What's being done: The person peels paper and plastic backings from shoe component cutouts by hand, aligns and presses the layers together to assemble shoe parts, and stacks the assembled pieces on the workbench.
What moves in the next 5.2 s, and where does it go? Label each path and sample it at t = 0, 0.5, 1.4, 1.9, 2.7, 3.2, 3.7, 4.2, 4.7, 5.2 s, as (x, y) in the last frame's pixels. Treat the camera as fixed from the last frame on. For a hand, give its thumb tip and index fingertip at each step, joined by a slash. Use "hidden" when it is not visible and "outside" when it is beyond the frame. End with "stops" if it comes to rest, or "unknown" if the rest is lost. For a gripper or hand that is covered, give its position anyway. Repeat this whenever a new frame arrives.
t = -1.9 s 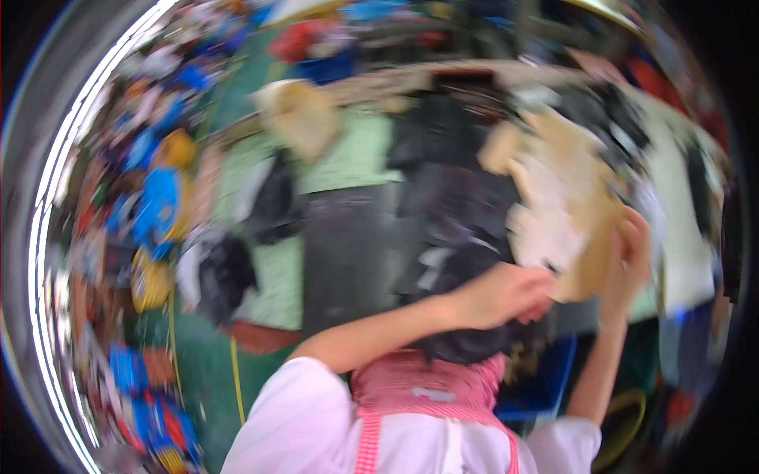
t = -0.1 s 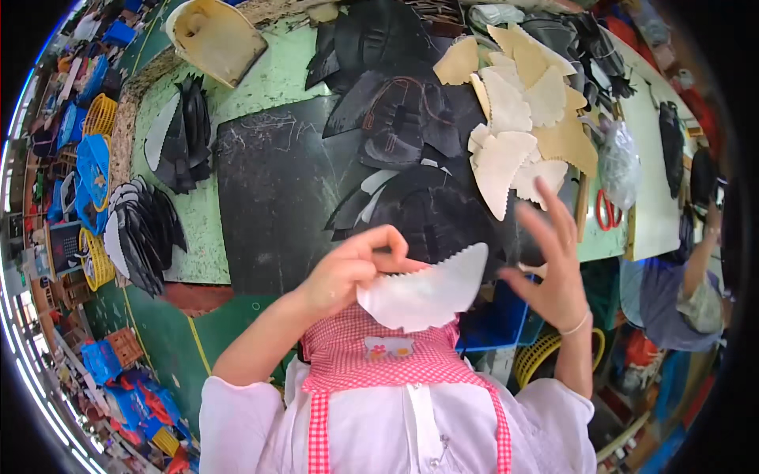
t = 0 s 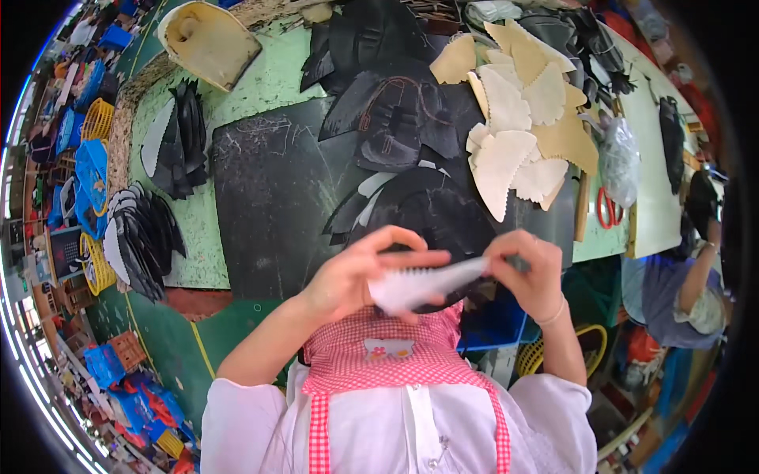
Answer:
white serrated toe lining: (427, 284) (421, 206) hidden hidden hidden hidden hidden hidden hidden hidden
white serrated toe lining: hidden hidden (493, 245) (448, 193) (472, 234) (470, 215) (500, 223) (449, 301) (424, 215) (423, 216)
left hand: (381, 259)/(410, 247) (385, 206)/(358, 214) (436, 245)/(437, 270) (460, 259)/(455, 263) (454, 256)/(431, 281) (470, 284)/(465, 280) (474, 246)/(474, 234) (410, 295)/(462, 283) (397, 228)/(388, 237) (391, 92)/(373, 68)
right hand: (487, 262)/(491, 241) (476, 201)/(488, 197) (535, 239)/(525, 242) (480, 261)/(480, 246) (515, 250)/(510, 230) (487, 285)/(490, 268) (517, 223)/(512, 210) (496, 268)/(507, 232) (465, 224)/(477, 228) (465, 177)/(487, 181)

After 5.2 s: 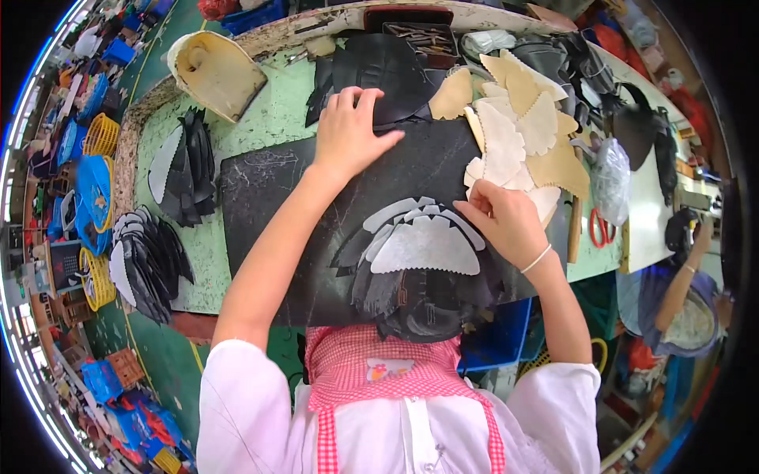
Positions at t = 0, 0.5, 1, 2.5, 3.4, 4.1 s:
white serrated toe lining: hidden hidden hidden (506, 214) (482, 271) (416, 250)
black shoe upper: (377, 77) (393, 125) (397, 138) (423, 287) stops
tan backing paper: hidden hidden hidden (505, 214) (523, 265) hidden
left hand: (392, 126)/(374, 103) (407, 158)/(396, 157) (398, 144)/(389, 145) (470, 233)/(459, 257) (450, 284)/(437, 280) (374, 257)/(378, 273)
right hand: (462, 208)/(484, 211) (489, 196)/(497, 197) (414, 186)/(409, 169) (548, 168)/(555, 154) (549, 246)/(535, 245) (458, 257)/(471, 256)

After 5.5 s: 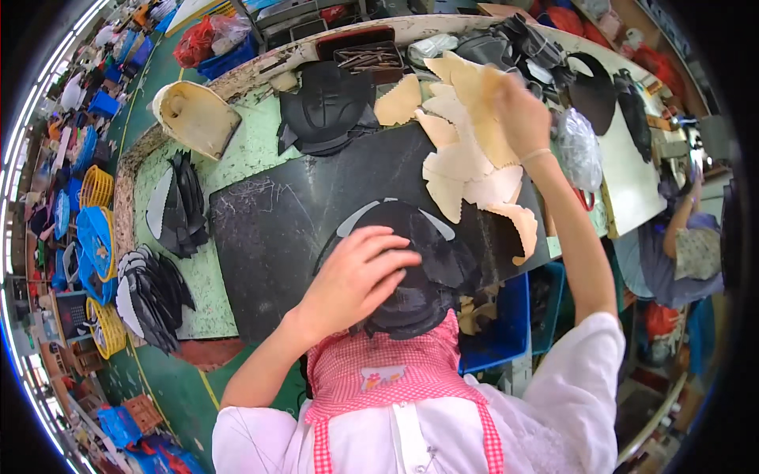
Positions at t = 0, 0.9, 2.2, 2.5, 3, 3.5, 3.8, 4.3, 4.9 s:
white serrated toe lining: (486, 107) (408, 196) (417, 294) (413, 248) (394, 237) (393, 237) (393, 237) (393, 237) hidden
black shoe upper: (403, 267) (398, 283) (398, 283) (398, 283) (398, 283) (398, 283) (398, 283) (398, 283) hidden
black shoe upper: (326, 104) (326, 104) (326, 104) (326, 104) (326, 104) (341, 138) (344, 144) (219, 81) (393, 266)
left hand: (400, 280)/(417, 259) (431, 241)/(432, 254) (406, 299)/(415, 283) (374, 263)/(366, 264) (342, 180)/(327, 162) (364, 191)/(362, 173) (356, 202)/(365, 173) (181, 103)/(184, 95) (388, 183)/(396, 179)
right hand: (498, 96)/(504, 96) (451, 242)/(445, 230) (519, 251)/(516, 246) (446, 250)/(459, 248) (432, 226)/(457, 224) (444, 190)/(450, 184) (406, 190)/(399, 180) (398, 175)/(391, 164) (459, 105)/(468, 99)

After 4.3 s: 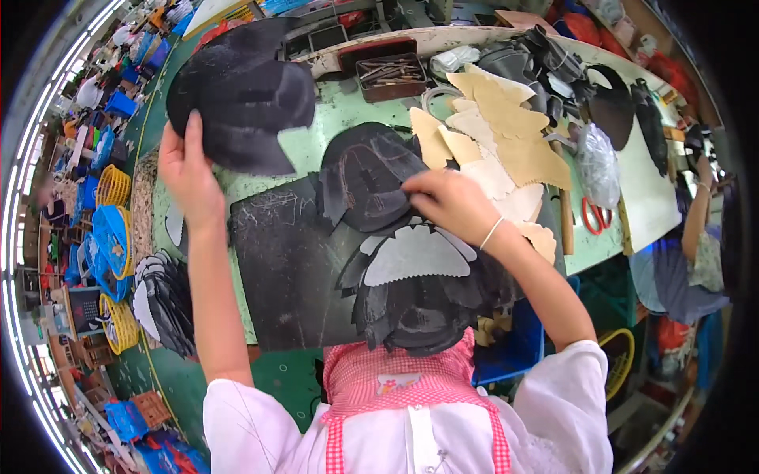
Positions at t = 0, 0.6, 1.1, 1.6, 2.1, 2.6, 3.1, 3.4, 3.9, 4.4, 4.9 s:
white serrated toe lining: hidden (470, 143) (426, 207) (460, 242) (471, 258) (421, 322) (414, 256) (412, 257) (414, 259) hidden hidden
white serrated toe lining: hidden hidden hidden hidden hidden hidden hidden hidden hidden (488, 134) (453, 253)
black shoe upper: (243, 97) (418, 290) (418, 290) (418, 290) (418, 290) (418, 290) (418, 290) (418, 290) (418, 290) hidden hidden
black shoe upper: (370, 175) (369, 169) (369, 169) (369, 169) (369, 169) (369, 169) (369, 169) (369, 169) (379, 166) (404, 300) (404, 300)
left hand: (203, 117)/(205, 108) (415, 205)/(422, 200) (448, 251)/(447, 265) (468, 286)/(447, 295) (460, 309)/(442, 297) (373, 312)/(388, 295) (375, 268)/(372, 278) (379, 269)/(368, 280) (355, 177)/(366, 158) (418, 250)/(422, 212) (442, 251)/(430, 279)
right hand: (422, 193)/(415, 182) (486, 126)/(494, 119) (467, 256)/(463, 240) (469, 293)/(468, 280) (467, 304)/(461, 296) (500, 304)/(504, 264) (459, 270)/(469, 277) (452, 267)/(469, 272) (519, 139)/(523, 127) (504, 155)/(506, 143) (493, 227)/(493, 215)

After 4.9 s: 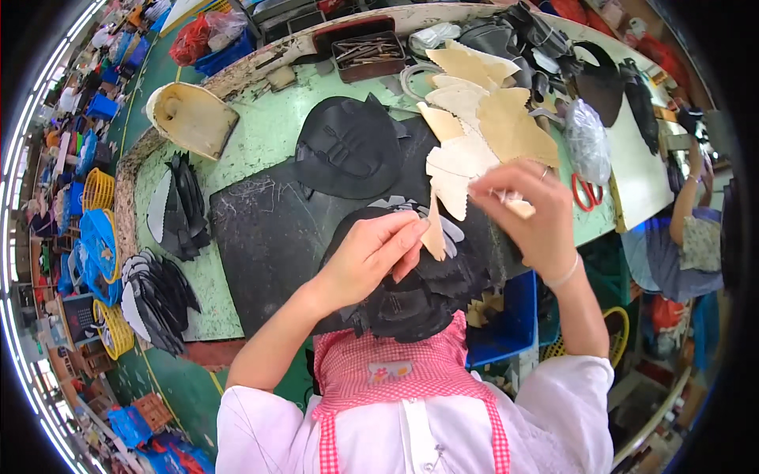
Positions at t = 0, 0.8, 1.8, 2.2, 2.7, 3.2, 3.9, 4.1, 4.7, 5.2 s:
white serrated toe lining: (434, 228) (461, 263) (369, 238) (374, 240) (374, 240) (374, 240) hidden hidden hidden hidden
white serrated toe lining: hidden hidden hidden hidden hidden hidden hidden hidden (498, 137) (507, 192)
black shoe upper: (349, 147) (349, 147) (349, 147) (350, 142) (337, 148) (330, 151) (408, 275) stops
left hand: (423, 228)/(412, 258) (450, 272)/(431, 284) (344, 249)/(340, 265) (382, 184)/(364, 155) (292, 139)/(301, 139) (306, 150)/(314, 155) (394, 190)/(391, 165) (466, 161)/(469, 131) (474, 151)/(471, 106) (491, 177)/(479, 204)
right hand: (476, 200)/(476, 188) (495, 248)/(486, 243) (412, 235)/(429, 233) (409, 163)/(406, 153) (378, 147)/(385, 163) (333, 158)/(345, 156) (494, 147)/(501, 124) (497, 152)/(499, 126) (511, 156)/(511, 150) (517, 188)/(504, 140)

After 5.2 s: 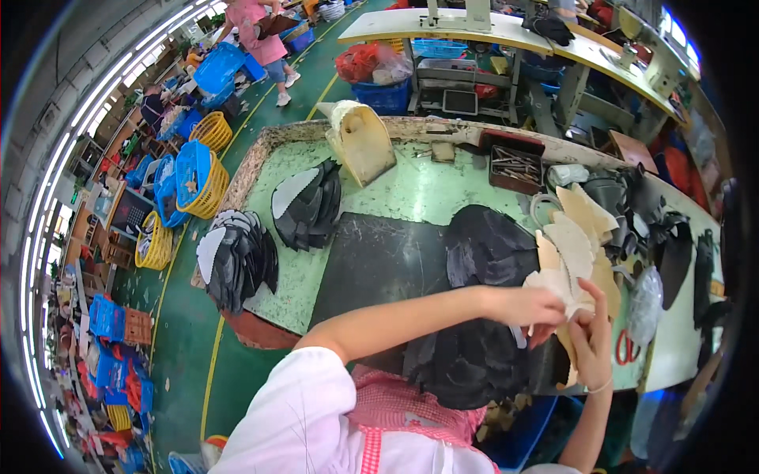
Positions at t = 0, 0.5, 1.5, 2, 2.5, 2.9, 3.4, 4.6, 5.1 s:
white serrated toe lining: (572, 322) (513, 265) (465, 371) (461, 314) (467, 314) (467, 314) hidden hidden hidden
white serrated toe lining: hidden hidden hidden hidden hidden (573, 239) (523, 362) (524, 283) (484, 367)
black shoe upper: (489, 246) (489, 246) (489, 246) (489, 246) (495, 252) (489, 283) (474, 338) stops
tan backing paper: hidden hidden hidden hidden hidden (573, 239) (525, 362) (526, 283) (533, 365)
left hand: (566, 307)/(548, 324) (530, 320)/(522, 321) (431, 354)/(462, 344) (426, 313)/(422, 322) (488, 285)/(491, 245) (473, 299)/(491, 268) (501, 333)/(492, 349) (520, 349)/(498, 347) (456, 357)/(485, 342)
right hand: (579, 322)/(586, 283) (540, 324)/(542, 318) (535, 375)/(548, 335) (492, 321)/(502, 321) (567, 262)/(576, 257) (575, 264)/(577, 262) (523, 347)/(525, 342) (513, 360)/(519, 348) (559, 343)/(553, 353)

